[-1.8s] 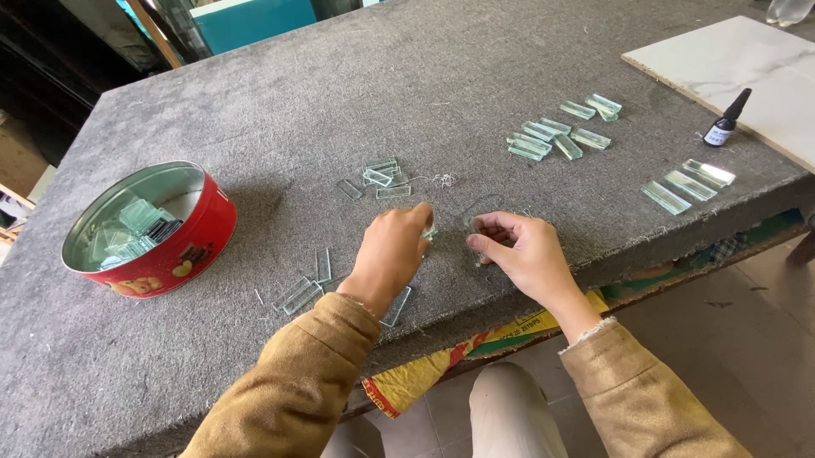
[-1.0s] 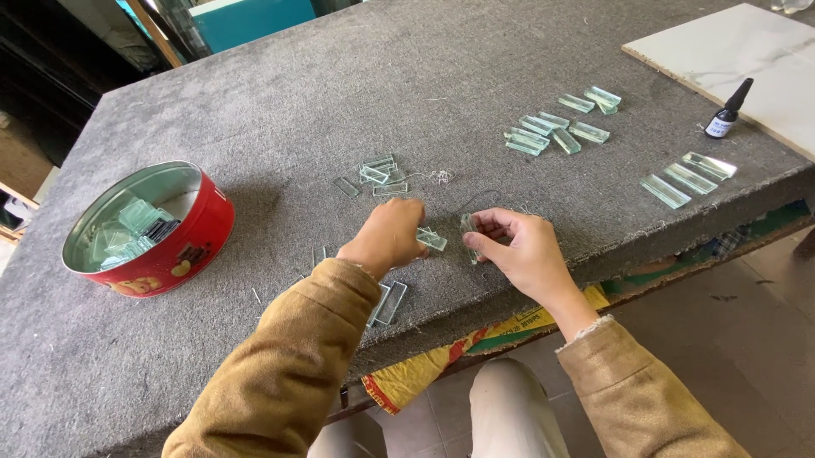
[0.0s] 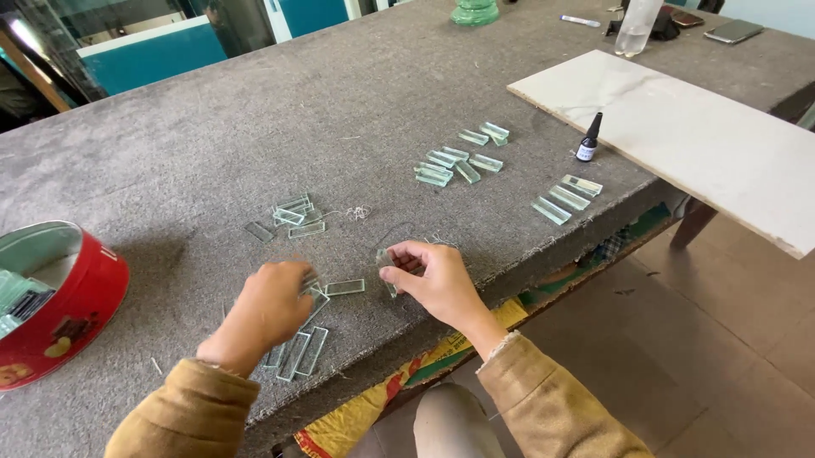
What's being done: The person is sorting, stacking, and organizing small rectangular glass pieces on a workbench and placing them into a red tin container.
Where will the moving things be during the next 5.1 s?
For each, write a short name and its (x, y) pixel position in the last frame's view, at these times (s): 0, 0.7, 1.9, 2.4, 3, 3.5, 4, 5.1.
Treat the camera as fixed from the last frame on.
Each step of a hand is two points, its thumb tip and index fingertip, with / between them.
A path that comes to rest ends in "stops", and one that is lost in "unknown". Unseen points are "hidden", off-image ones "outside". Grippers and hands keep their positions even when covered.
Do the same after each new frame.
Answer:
stack of glass pieces: (387, 271) (383, 271) (385, 269) (384, 265) (324, 296) (139, 398) (117, 423) (100, 431)
left hand: (310, 300)/(314, 282) (316, 311)/(310, 290) (276, 319)/(289, 291) (248, 281)/(252, 260) (253, 346)/(243, 326) (107, 412)/(100, 402) outside/(91, 395) outside/(47, 401)
right hand: (383, 273)/(385, 260) (379, 272)/(382, 260) (381, 270)/(382, 267) (379, 269)/(381, 261) (323, 294)/(332, 286) (131, 408)/(140, 385) (118, 431)/(107, 410) (114, 447)/(86, 413)

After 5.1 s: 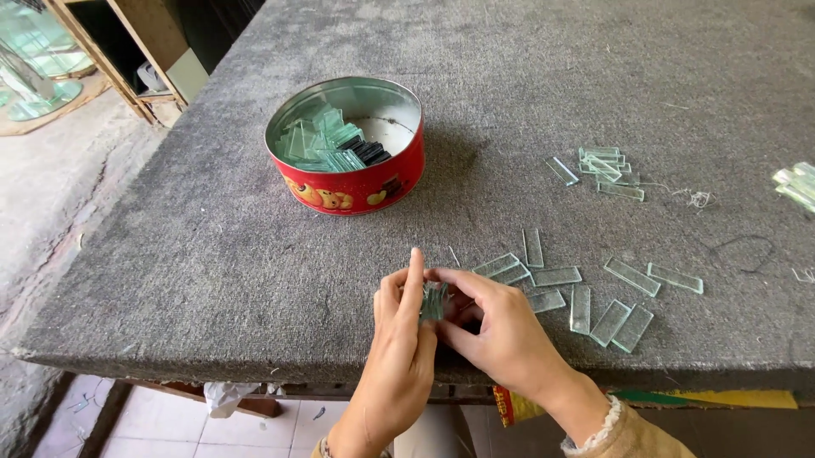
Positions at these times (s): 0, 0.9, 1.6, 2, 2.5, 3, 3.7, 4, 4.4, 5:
left hand: (421, 322)/(411, 251) (439, 326)/(416, 269) (441, 322)/(429, 278) (443, 320)/(437, 294) (447, 314)/(446, 290) (451, 315)/(441, 289) (445, 311)/(432, 286) (444, 304)/(429, 287) (445, 304)/(434, 290) (441, 287)/(435, 281)
right hand: (437, 321)/(421, 275) (438, 318)/(432, 308) (447, 321)/(434, 286) (445, 335)/(436, 294) (448, 325)/(439, 286) (448, 324)/(442, 299) (450, 317)/(439, 289) (450, 316)/(439, 291) (450, 322)/(441, 298) (446, 321)/(432, 292)

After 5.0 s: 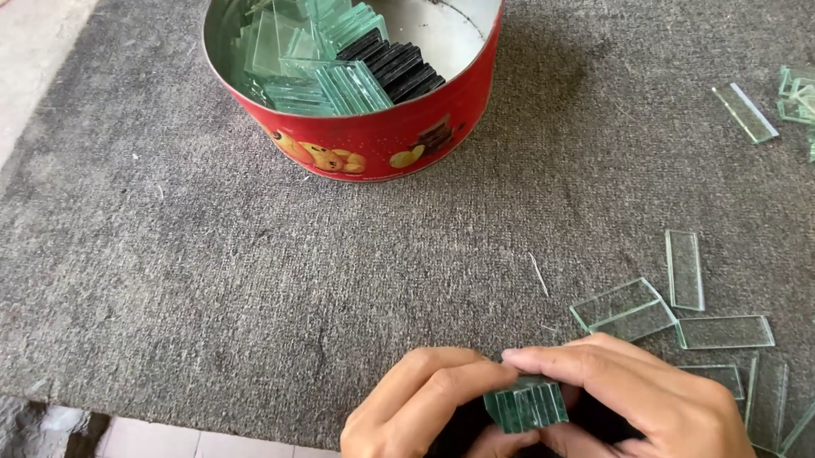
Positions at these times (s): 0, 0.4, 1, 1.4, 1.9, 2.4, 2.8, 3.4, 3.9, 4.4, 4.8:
stack of glass pieces: (525, 405) (525, 392) (521, 397) (521, 397) (521, 397) (521, 397) (521, 397) (521, 397) (527, 387) (523, 381) (522, 378)
pair of rectangular glass pieces: (623, 313) (623, 313) (623, 313) (623, 313) (610, 300) (620, 290) (626, 326) (557, 364) hidden hidden hidden
left hand: (545, 418)/(523, 378) (502, 379)/(523, 376) (499, 441)/(446, 316) outside/(387, 311) outside/(376, 353) outside/(389, 362) outside/(405, 363) (525, 447)/(502, 374) (523, 437)/(508, 374) (516, 424)/(511, 375) (516, 420)/(515, 383)
right hand: (526, 420)/(505, 365) (595, 387)/(543, 351) (686, 343)/(633, 297) (741, 405)/(717, 314) (632, 338)/(605, 299) (652, 317)/(614, 284) (633, 398)/(621, 352) (560, 412)/(556, 375) (560, 417)/(550, 368) (555, 423)/(543, 358) (554, 424)/(542, 362)

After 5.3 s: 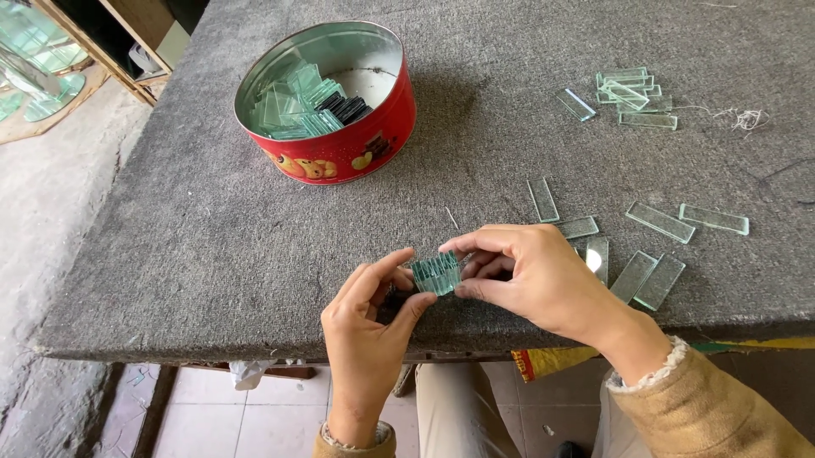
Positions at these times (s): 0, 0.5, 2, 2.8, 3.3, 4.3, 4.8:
stack of glass pieces: hidden hidden (718, 283) (698, 219) (683, 221) (677, 234) (673, 241)
left hand: (433, 293)/(411, 253) (399, 328)/(383, 316) (595, 287)/(601, 266) (580, 262)/(567, 235) (575, 268)/(584, 244) (623, 234)/(613, 221) (594, 243)/(592, 218)
right hand: (454, 293)/(440, 254) (698, 261)/(659, 248) (720, 304)/(708, 280) (699, 227)/(719, 228) (676, 226)/(688, 222) (662, 249)/(681, 218) (671, 270)/(676, 235)

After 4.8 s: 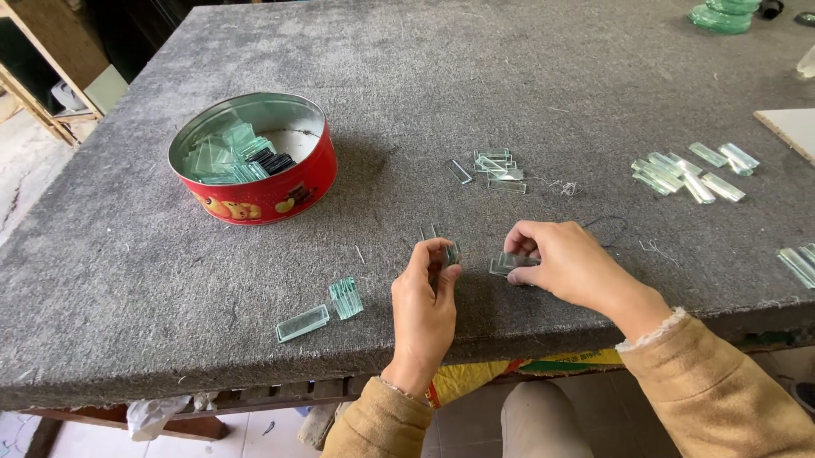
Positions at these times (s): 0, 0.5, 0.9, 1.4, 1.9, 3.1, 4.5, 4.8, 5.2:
stack of glass pieces: (512, 265) (510, 261) (507, 271) (508, 275) (506, 277) (488, 262) (464, 274) stops
left hand: (452, 264)/(451, 246) (449, 268)/(446, 245) (453, 272)/(450, 251) (454, 271)/(450, 250) (454, 272)/(449, 251) (452, 273)/(449, 247) (454, 286)/(446, 275) (453, 287)/(453, 267) (465, 290)/(460, 258)
right hand: (511, 285)/(515, 261) (508, 278)/(511, 261) (501, 280)/(515, 278) (503, 289)/(507, 275) (503, 293)/(502, 273) (481, 274)/(481, 254) (449, 293)/(440, 276) (446, 296)/(444, 288) (459, 298)/(441, 236)

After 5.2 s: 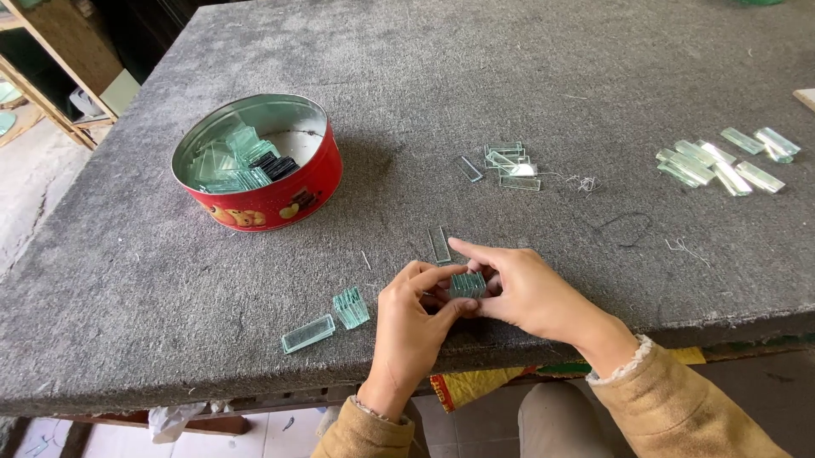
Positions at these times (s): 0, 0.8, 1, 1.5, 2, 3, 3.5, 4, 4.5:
stack of glass pieces: (467, 285) (460, 290) (461, 290) (462, 288) (468, 285) (454, 270) stops
rectangular glass piece: (439, 244) (439, 244) (442, 247) (483, 281) hidden hidden hidden hidden hidden
left hand: (472, 298)/(467, 265) (477, 299)/(470, 277) (476, 298)/(467, 273) (477, 298)/(469, 273) (473, 304)/(471, 260) (455, 282)/(446, 257) stops
right hand: (467, 306)/(447, 240) (500, 244)/(448, 208) (455, 242)/(426, 240) (491, 292)/(485, 276) (484, 302)/(473, 271) (462, 289)/(454, 269) (462, 290)/(454, 264) (463, 294)/(451, 261) (461, 291)/(454, 249)

